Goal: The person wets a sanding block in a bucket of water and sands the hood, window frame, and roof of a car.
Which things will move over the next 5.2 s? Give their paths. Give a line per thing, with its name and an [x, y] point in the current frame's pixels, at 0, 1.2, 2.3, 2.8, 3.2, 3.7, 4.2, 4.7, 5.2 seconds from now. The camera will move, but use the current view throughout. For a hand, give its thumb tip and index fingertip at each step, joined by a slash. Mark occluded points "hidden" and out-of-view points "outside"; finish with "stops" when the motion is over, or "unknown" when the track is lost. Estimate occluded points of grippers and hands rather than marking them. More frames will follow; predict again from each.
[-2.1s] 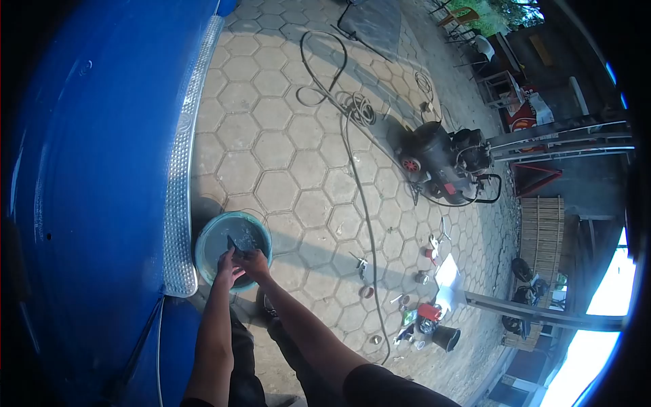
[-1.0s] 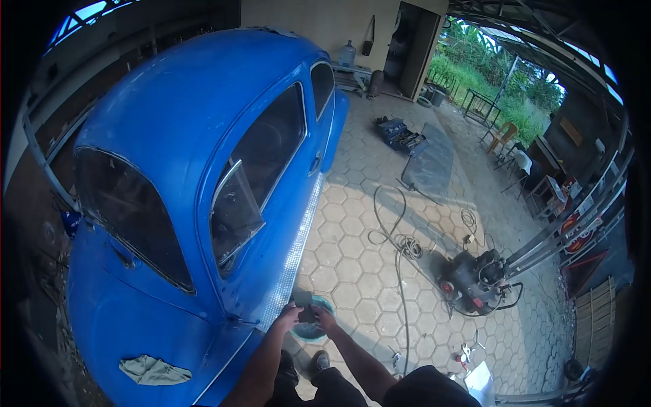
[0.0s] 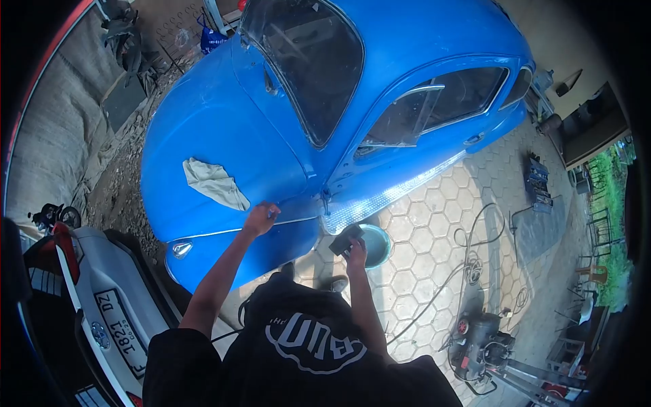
dark sandpaper-wrapped sanding block: [346, 239] [301, 192] hidden [312, 186] [312, 186] [313, 186] [298, 190] [312, 187] [298, 192]
left hand: [275, 214]/[278, 212] [289, 179]/[303, 172] [277, 175]/[291, 170] stops
right hand: [350, 237]/[353, 235] [290, 195]/[302, 192] unknown

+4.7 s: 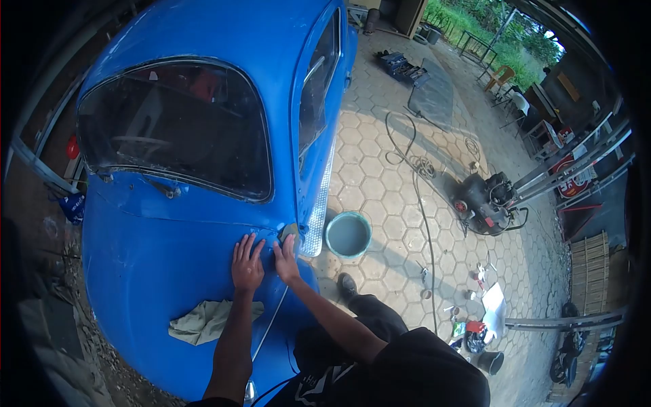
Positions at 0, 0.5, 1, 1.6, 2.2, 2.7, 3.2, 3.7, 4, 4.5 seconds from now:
dark sandpaper-wrapped sanding block: [289, 235] [284, 251] [289, 237] [290, 237] [290, 243] [290, 248] [289, 237] [284, 245] [290, 258] [283, 237]
right hand: [271, 243]/[291, 234] [273, 260]/[287, 247] [276, 249]/[289, 236] [272, 255]/[288, 241] unknown

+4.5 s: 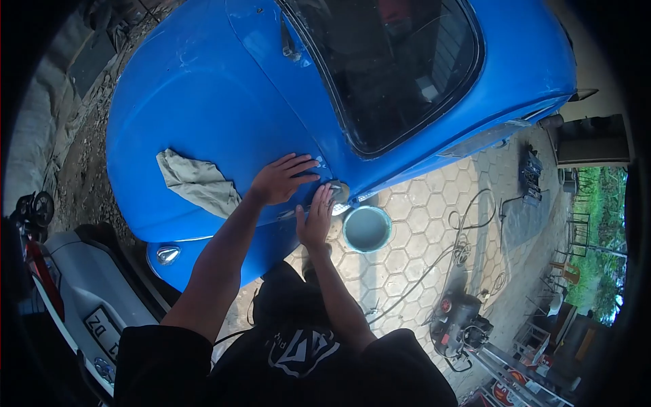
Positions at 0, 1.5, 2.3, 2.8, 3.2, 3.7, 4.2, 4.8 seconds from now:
dark sandpaper-wrapped sanding block: [335, 192] [333, 194] [328, 155] [327, 165] [322, 146] [321, 166] [318, 208] [336, 195]
left hand: [295, 186]/[316, 177] [297, 174]/[311, 162] [288, 184]/[288, 161] stops
right hand: [298, 206]/[323, 186] [305, 218]/[324, 198] [305, 191]/[322, 168] [305, 197]/[321, 172] [304, 182]/[319, 156] [301, 200]/[316, 176] [292, 220]/[313, 204] [296, 209]/[324, 198]

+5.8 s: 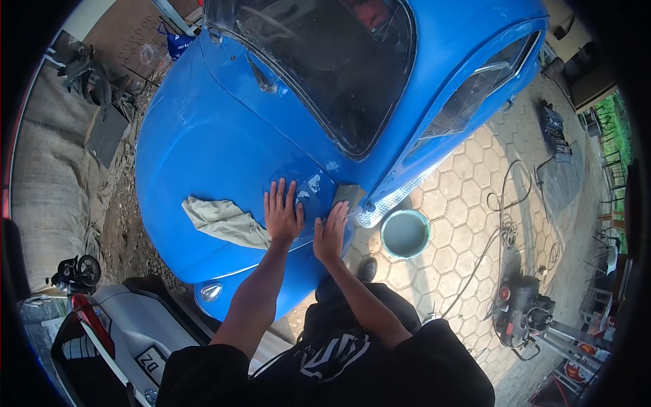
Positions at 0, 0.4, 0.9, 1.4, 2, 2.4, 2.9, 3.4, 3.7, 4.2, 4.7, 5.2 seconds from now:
dark sandpaper-wrapped sanding block: [347, 199] [335, 209] [342, 198] [334, 208] [339, 191] [336, 205] [341, 209] [336, 220] [337, 211] [346, 194] [338, 207] [364, 204]
right hand: [317, 219]/[341, 202] [308, 231]/[328, 211] [314, 222]/[336, 202] [308, 232]/[329, 211] [314, 217]/[333, 197] [314, 231]/[331, 210] [318, 229]/[335, 210] [313, 236]/[330, 219] [316, 227]/[339, 211] [327, 202]/[350, 197] [323, 208]/[342, 208] [353, 189]/[365, 202]

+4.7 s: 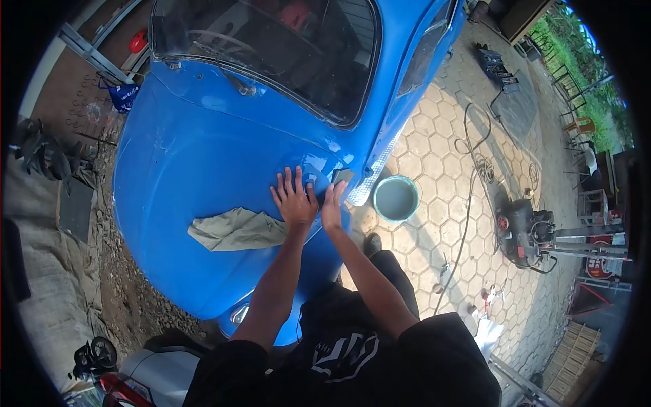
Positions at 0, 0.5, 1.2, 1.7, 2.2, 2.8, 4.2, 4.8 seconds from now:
dark sandpaper-wrapped sanding block: [342, 179] [362, 171] [365, 161] [364, 144] [361, 151] [342, 158] [344, 158] [338, 165]
left hand: [307, 185]/[297, 167] [295, 170]/[293, 153] stops
right hand: [331, 183]/[344, 181] [350, 158]/[361, 170] [359, 149]/[360, 162] [337, 161]/[366, 145] [340, 170]/[364, 151] [324, 182]/[337, 156] [325, 189]/[336, 165] [319, 194]/[328, 169]

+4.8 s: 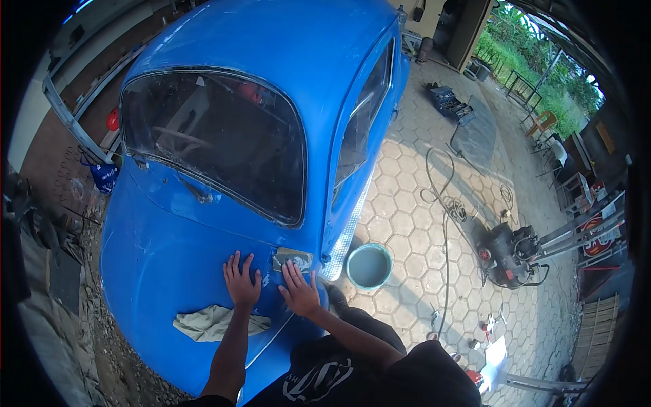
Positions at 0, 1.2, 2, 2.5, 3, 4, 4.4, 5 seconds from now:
dark sandpaper-wrapped sanding block: [293, 260] [285, 263] [290, 256] [311, 268] [318, 263] [315, 262] [309, 261] [308, 270]
right hand: [280, 288]/[285, 265] [282, 288]/[278, 267] [277, 281]/[286, 260] [297, 268]/[310, 267] [301, 261]/[313, 263] [301, 257]/[314, 258] [305, 261]/[316, 265] [300, 271]/[325, 271]

